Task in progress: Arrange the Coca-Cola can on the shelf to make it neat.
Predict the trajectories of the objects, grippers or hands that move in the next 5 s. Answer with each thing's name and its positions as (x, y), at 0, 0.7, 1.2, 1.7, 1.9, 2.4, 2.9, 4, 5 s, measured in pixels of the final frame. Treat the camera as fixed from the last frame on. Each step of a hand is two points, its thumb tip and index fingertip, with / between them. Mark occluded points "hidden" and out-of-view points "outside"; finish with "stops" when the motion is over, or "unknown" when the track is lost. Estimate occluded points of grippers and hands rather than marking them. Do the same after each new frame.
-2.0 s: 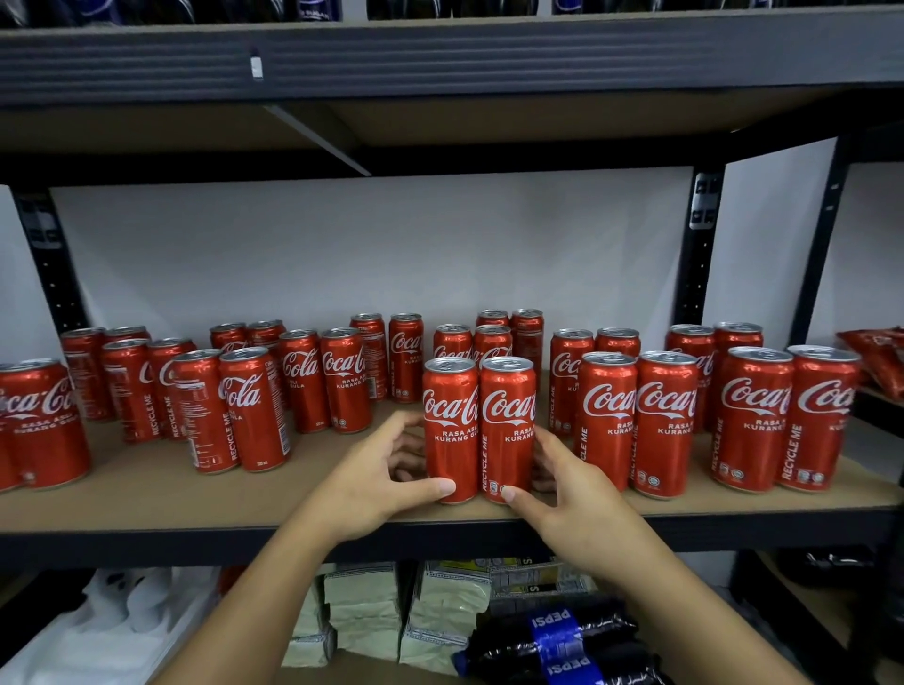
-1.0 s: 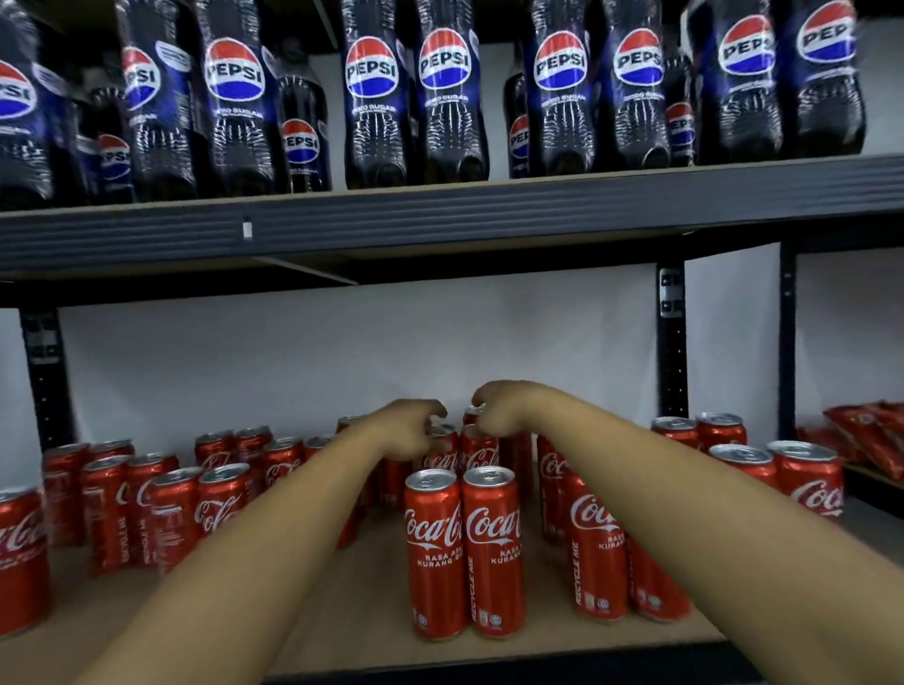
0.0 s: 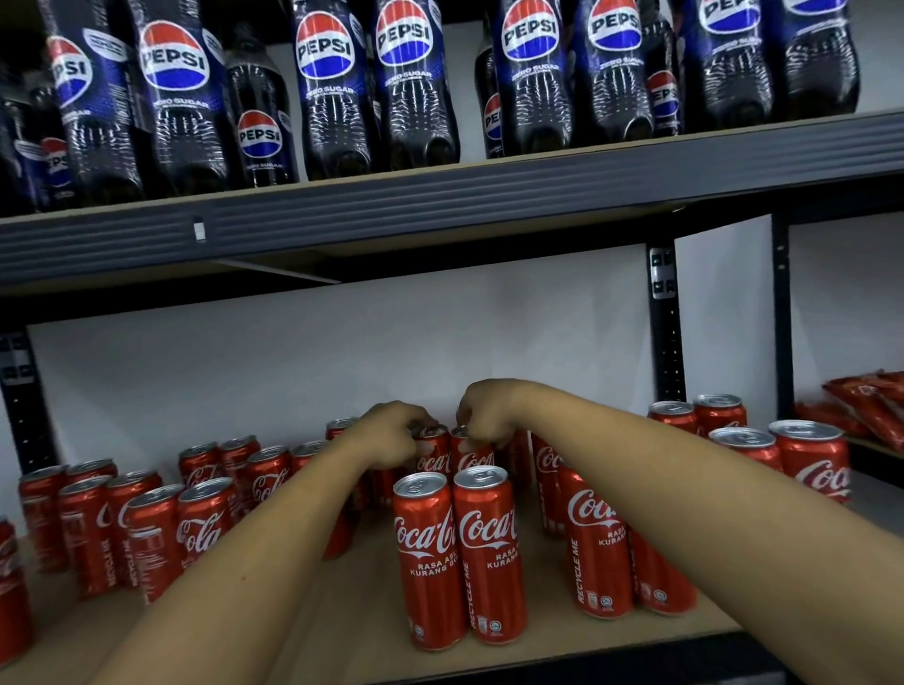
red Coca-Cola can: (429, 561) (429, 561) (429, 561) (429, 561) (429, 561) (430, 560) (425, 560) (447, 553) (447, 553)
red Coca-Cola can: (471, 412) (471, 412) (471, 412) (471, 412) (471, 412) (471, 412) (471, 412) (470, 417) (413, 379)
red Coca-Cola can: (507, 413) (507, 413) (507, 413) (507, 413) (507, 413) (507, 413) (507, 413) (504, 419) (464, 376)
left hand: (427, 445)/(436, 420) (423, 442)/(434, 427) (437, 455)/(434, 429) (433, 451)/(429, 413) (414, 449)/(419, 420) (428, 490)/(430, 452) (435, 496)/(435, 464) (473, 423)/(472, 394) (424, 369)/(417, 344)
right hand: (462, 446)/(470, 429) (458, 442)/(474, 434) (467, 448)/(473, 436) (463, 429)/(461, 406) (457, 431)/(446, 409) (464, 492)/(451, 459) (464, 494)/(453, 458) (509, 408)/(504, 384) (446, 355)/(458, 318)

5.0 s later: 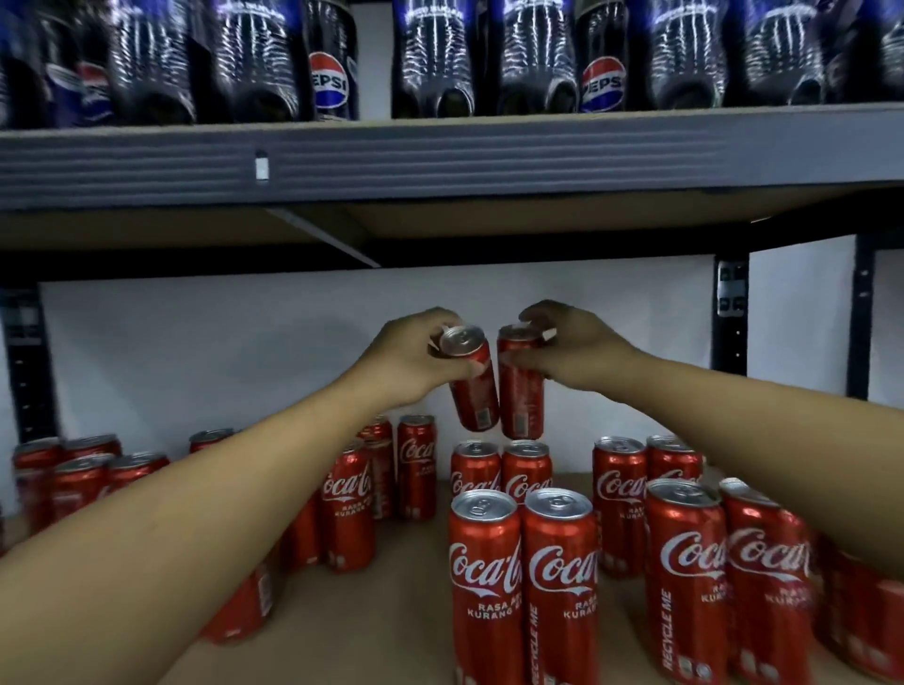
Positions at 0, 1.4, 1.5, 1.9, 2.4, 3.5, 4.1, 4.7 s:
red Coca-Cola can: (470, 379) (217, 618) (218, 614) (226, 605) (249, 599) (255, 601) (272, 595) (277, 604)
red Coca-Cola can: (521, 381) (320, 593) (315, 597) (332, 587) (338, 587) (347, 590) (348, 588) (357, 598)
left hand: (482, 368)/(474, 339) (242, 560)/(234, 507) (227, 593)/(236, 490) (225, 670)/(166, 539) outside/(223, 585) outside/(204, 600) outside/(233, 573) outside/(224, 568)
right hand: (505, 355)/(517, 316) (299, 567)/(272, 463) (272, 588)/(273, 461) (240, 609)/(342, 505) (255, 628)/(334, 534) (252, 654)/(325, 563) (258, 679)/(334, 559) outside/(331, 559)

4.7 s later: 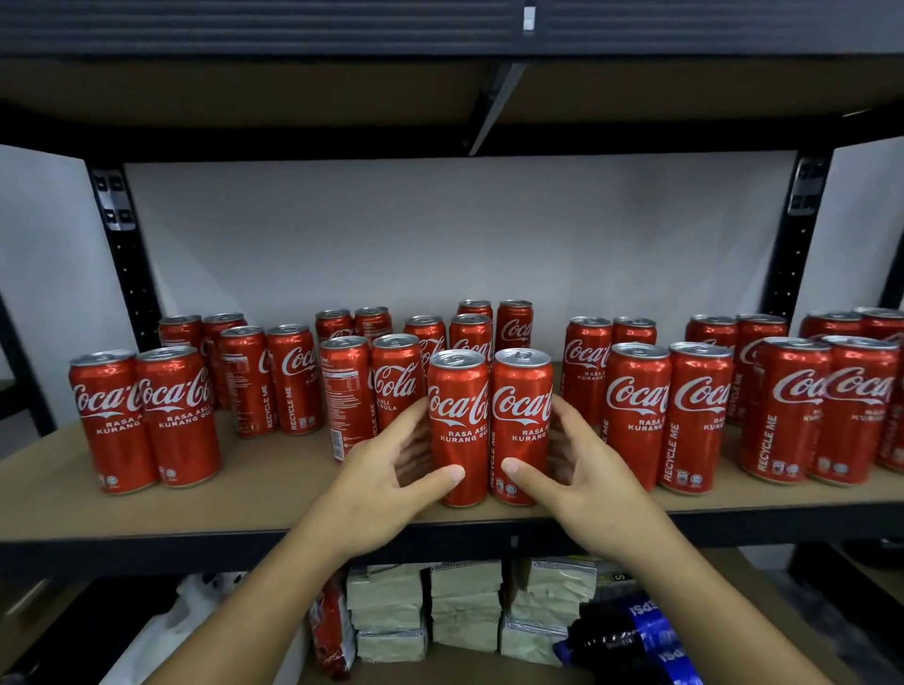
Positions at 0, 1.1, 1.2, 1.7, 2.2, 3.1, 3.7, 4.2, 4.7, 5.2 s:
red Coca-Cola can: (425, 339) (435, 338) (446, 337) (458, 339) (459, 338) (453, 358) stops
red Coca-Cola can: (470, 333) (483, 340) (492, 339) (509, 338) (508, 337) stops
red Coca-Cola can: (347, 395) (347, 395) (347, 395) (347, 395) (347, 395) (347, 395) (347, 395) (347, 395) (337, 401) (268, 432)
red Coca-Cola can: (397, 381) (397, 381) (397, 381) (397, 381) (397, 381) (397, 381) (397, 381) (397, 381) (395, 406) (344, 430)
left hand: (461, 471)/(443, 391) (441, 340)/(433, 315) (452, 341)/(447, 315) (460, 326)/(464, 316) (475, 334)/(466, 313) (476, 325)/(482, 310) (486, 378)/(489, 354) (364, 329)/(384, 303) (361, 381)/(355, 330) (288, 398)/(301, 329)
right hand: (506, 464)/(530, 384) (480, 340)/(473, 316) (488, 339)/(483, 315) (506, 338)/(490, 309) (503, 333)/(495, 317) (502, 327)/(494, 312) (515, 380)/(511, 352) (404, 319)/(413, 305) (368, 375)/(383, 345) (310, 385)/(322, 335)

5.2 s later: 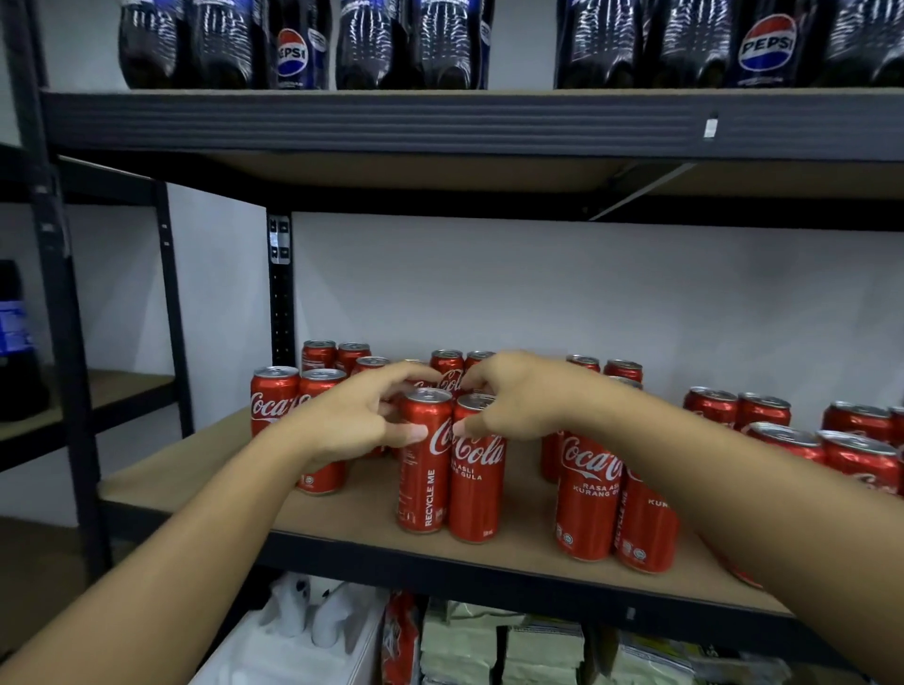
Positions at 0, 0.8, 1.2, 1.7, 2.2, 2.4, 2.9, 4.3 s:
left hand: (429, 431)/(445, 370) (420, 500)/(408, 437) (418, 492)/(407, 431) (423, 500)/(412, 439) (426, 507)/(412, 440) (430, 508)/(416, 440) (443, 485)/(409, 395) (592, 374)/(584, 354)
right hand: (454, 423)/(459, 377) (455, 489)/(501, 440) (461, 490)/(487, 437) (457, 497)/(499, 441) (460, 506)/(492, 444) (464, 508)/(495, 444) (475, 504)/(507, 438) (629, 381)/(610, 353)

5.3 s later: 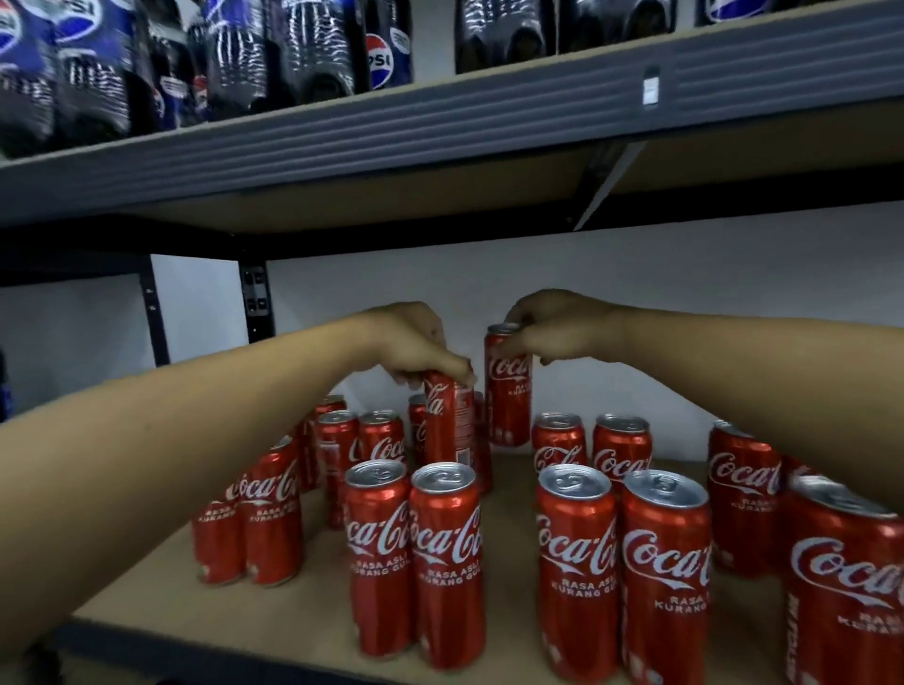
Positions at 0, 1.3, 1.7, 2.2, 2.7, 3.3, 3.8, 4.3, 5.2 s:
red Coca-Cola can: (448, 417) (430, 440) (427, 443) (428, 445) (428, 441) (427, 440) stops
red Coca-Cola can: (508, 384) (478, 437) (478, 440) (477, 450) (473, 441) stops
red Coca-Cola can: (219, 537) (219, 537) (219, 537) (219, 537) (219, 537) (219, 537) (219, 537) (219, 537) (190, 516)
red Coca-Cola can: (271, 516) (271, 516) (271, 516) (271, 516) (271, 516) (271, 516) (271, 516) (271, 516) (237, 514)
left hand: (477, 374)/(445, 369) (428, 441)/(441, 413) (433, 444)/(425, 419) (432, 442)/(429, 422) (418, 438)/(436, 410) (429, 434)/(419, 418) (424, 435)/(425, 413) (276, 422)/(311, 391) (167, 545)/(160, 466)
right hand: (490, 348)/(503, 337) (474, 446)/(461, 409) (468, 451)/(461, 414) (468, 452)/(464, 420) (466, 456)/(457, 419) (464, 457)/(459, 409) (459, 452)/(455, 406) (382, 414)/(398, 384) (181, 579)/(277, 500)

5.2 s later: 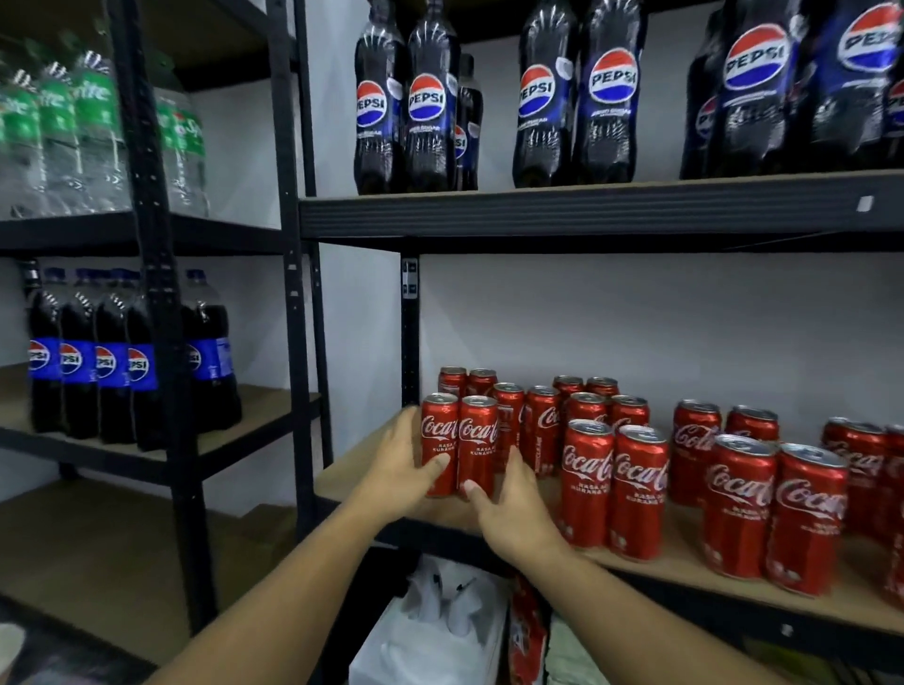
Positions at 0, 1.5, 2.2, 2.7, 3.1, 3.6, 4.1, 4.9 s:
red Coca-Cola can: (439, 445) (467, 462) stops
red Coca-Cola can: (477, 446) (507, 470) (513, 470) stops
red Coca-Cola can: (507, 421) (507, 421) (507, 421) (507, 421) (507, 421) (507, 421) (507, 421) (509, 399)
left hand: (449, 459)/(434, 408) (461, 504)/(461, 456) (461, 497)/(466, 455) (462, 498)/(463, 456) (462, 498)/(462, 457) (468, 434)/(450, 395) (511, 379)/(502, 362) (503, 403)/(510, 380)
right hand: (461, 482)/(500, 440) (492, 507)/(522, 464) (503, 508)/(523, 465) (509, 509)/(526, 472) (508, 510)/(526, 477) (521, 458)/(543, 408) (547, 377)/(547, 366) (533, 400)/(540, 383)

